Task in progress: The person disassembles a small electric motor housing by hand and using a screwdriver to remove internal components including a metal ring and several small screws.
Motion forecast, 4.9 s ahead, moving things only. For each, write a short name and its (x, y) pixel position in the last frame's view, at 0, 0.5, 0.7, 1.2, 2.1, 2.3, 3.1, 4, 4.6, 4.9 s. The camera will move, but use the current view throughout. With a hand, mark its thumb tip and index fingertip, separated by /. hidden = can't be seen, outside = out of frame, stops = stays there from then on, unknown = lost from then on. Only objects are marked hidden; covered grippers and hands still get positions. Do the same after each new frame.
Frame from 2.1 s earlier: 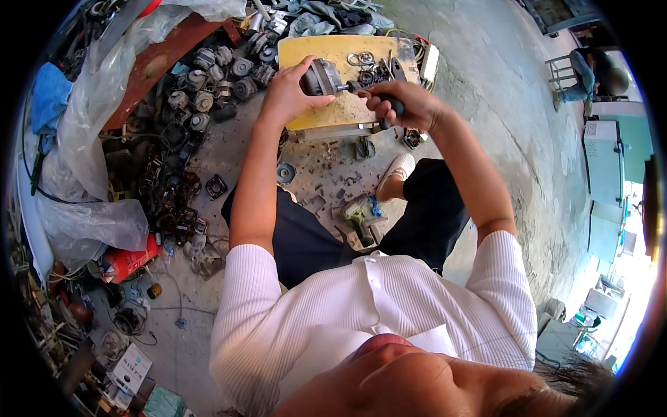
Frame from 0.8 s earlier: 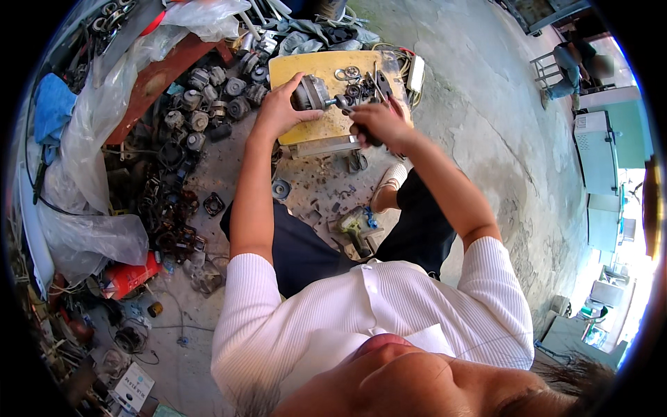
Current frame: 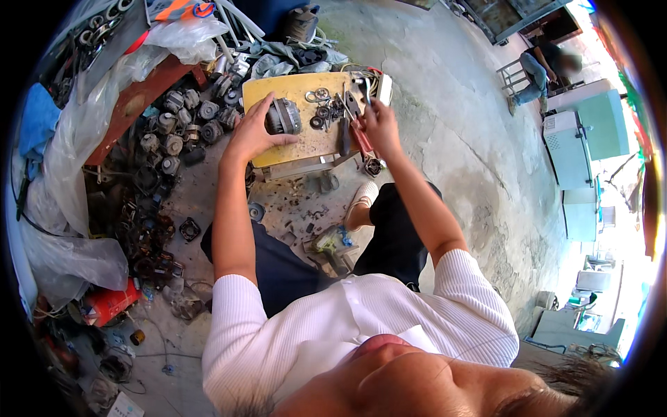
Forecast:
ratchet wrench with dark handle: (368, 100) (359, 89) (357, 95) (352, 80) stops
red-handled screwdriver: hidden hidden hidden (353, 75) (325, 95) (321, 98) (324, 101) (325, 95) stops
left hand: (292, 136)/(269, 91) (275, 106)/(261, 88) (249, 108)/(252, 85) (245, 103)/(239, 89) (279, 121)/(256, 109) (298, 138)/(263, 105) (290, 136)/(264, 100) stops
right hand: (366, 108)/(365, 101) (358, 91)/(360, 86) (354, 112)/(364, 114) (372, 94)/(368, 94) (357, 80)/(345, 89) (353, 81)/(336, 92) (354, 91)/(345, 94) (362, 87)/(354, 86) (363, 88)/(358, 82) (363, 88)/(358, 81)

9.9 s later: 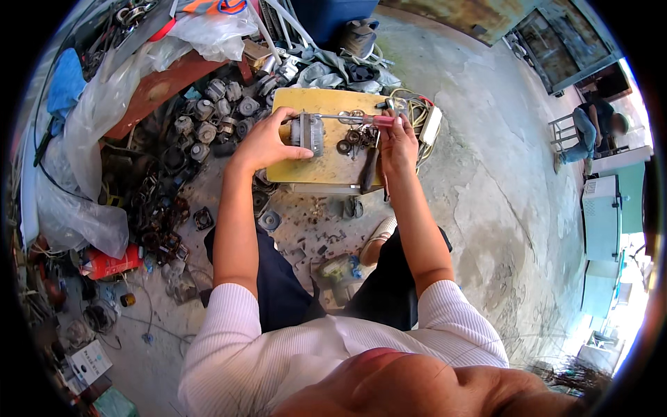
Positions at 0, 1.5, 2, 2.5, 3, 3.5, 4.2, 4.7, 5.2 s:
left hand: (307, 155)/(295, 113) (279, 122)/(293, 113) stops

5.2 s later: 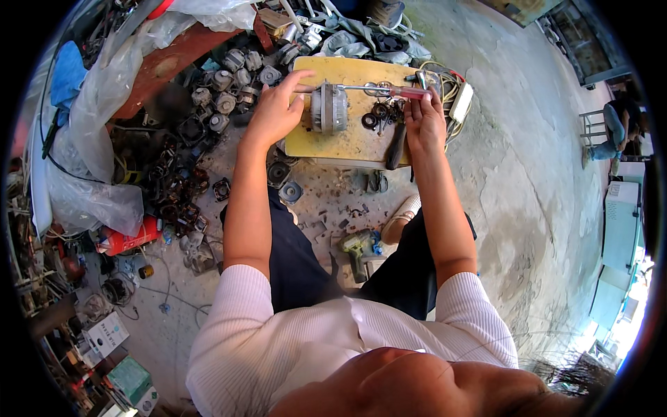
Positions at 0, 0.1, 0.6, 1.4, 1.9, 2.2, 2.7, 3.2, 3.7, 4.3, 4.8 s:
red-handled screwdriver: (388, 90) (388, 89) (389, 89) (389, 89) (389, 89) (388, 88) (387, 90) (388, 90) (388, 92) (390, 94) (441, 114)
left hand: (301, 96)/(313, 81) (302, 97)/(315, 81) (303, 98)/(314, 82) (308, 94)/(313, 81) (318, 84)/(311, 81) (318, 79)/(311, 81) (316, 84)/(312, 88) (319, 79)/(314, 84) (311, 79)/(310, 85) (307, 86)/(303, 88) (313, 86)/(305, 87)
right hand: (429, 92)/(427, 85) (429, 92)/(427, 84) (430, 90)/(429, 81) (429, 92)/(427, 86) (427, 91)/(426, 84) (428, 91)/(428, 85) (428, 91)/(423, 88) (424, 92)/(425, 87) (417, 92)/(422, 87) (420, 90)/(422, 88) (474, 77)/(468, 75)

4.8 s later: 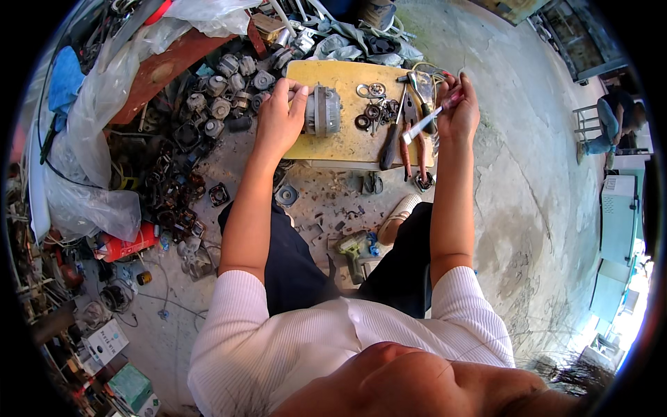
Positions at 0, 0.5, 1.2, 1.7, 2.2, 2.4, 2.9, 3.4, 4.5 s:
red-handled screwdriver: (434, 114) (388, 107) (364, 85) (382, 90) (388, 95) (391, 95) stops
long thin metal bolt: hidden (337, 88) (337, 88) (342, 81) (338, 87) (340, 87) (345, 91) (348, 93) (354, 94)
left hand: (306, 89)/(299, 90) (302, 83)/(296, 83) (310, 81)/(303, 80) (331, 85)/(324, 77) (339, 90)/(333, 81) (341, 90)/(335, 81) (343, 94)/(336, 80) (343, 98)/(338, 80) (347, 101)/(346, 91)
right hand: (465, 76)/(460, 75) (346, 88)/(346, 85) (351, 90)/(355, 87) (356, 92)/(361, 83) (361, 95)/(365, 86) (365, 95)/(368, 87) (367, 97)/(369, 87) (365, 99)/(369, 92) (367, 100)/(374, 91)

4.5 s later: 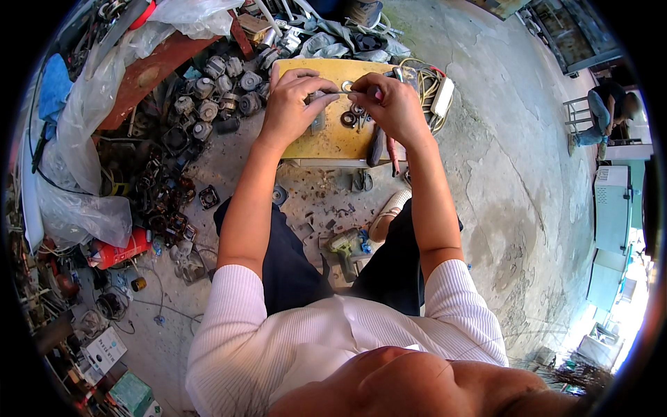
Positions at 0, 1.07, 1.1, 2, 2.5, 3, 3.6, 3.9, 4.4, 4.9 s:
small gray electric motor: (316, 119) (316, 119) (316, 119) (301, 109) (304, 108) (312, 100) (311, 100) (311, 103) stops
red-handled screwdriver: (378, 95) hidden hidden (370, 120) (372, 120) (376, 110) stops
left hand: (331, 99)/(330, 88) (289, 82)/(282, 74) (288, 83)/(281, 75) (305, 132)/(300, 80) (309, 127)/(302, 78) (316, 119)/(307, 71) (319, 120)/(308, 70) (310, 119)/(309, 73) stops
right hand: (351, 97)/(358, 87) (393, 86)/(403, 82) (400, 81)/(410, 79) (409, 108)/(392, 120) (417, 110)/(391, 120) (417, 98)/(401, 110) (419, 111)/(414, 102) stops

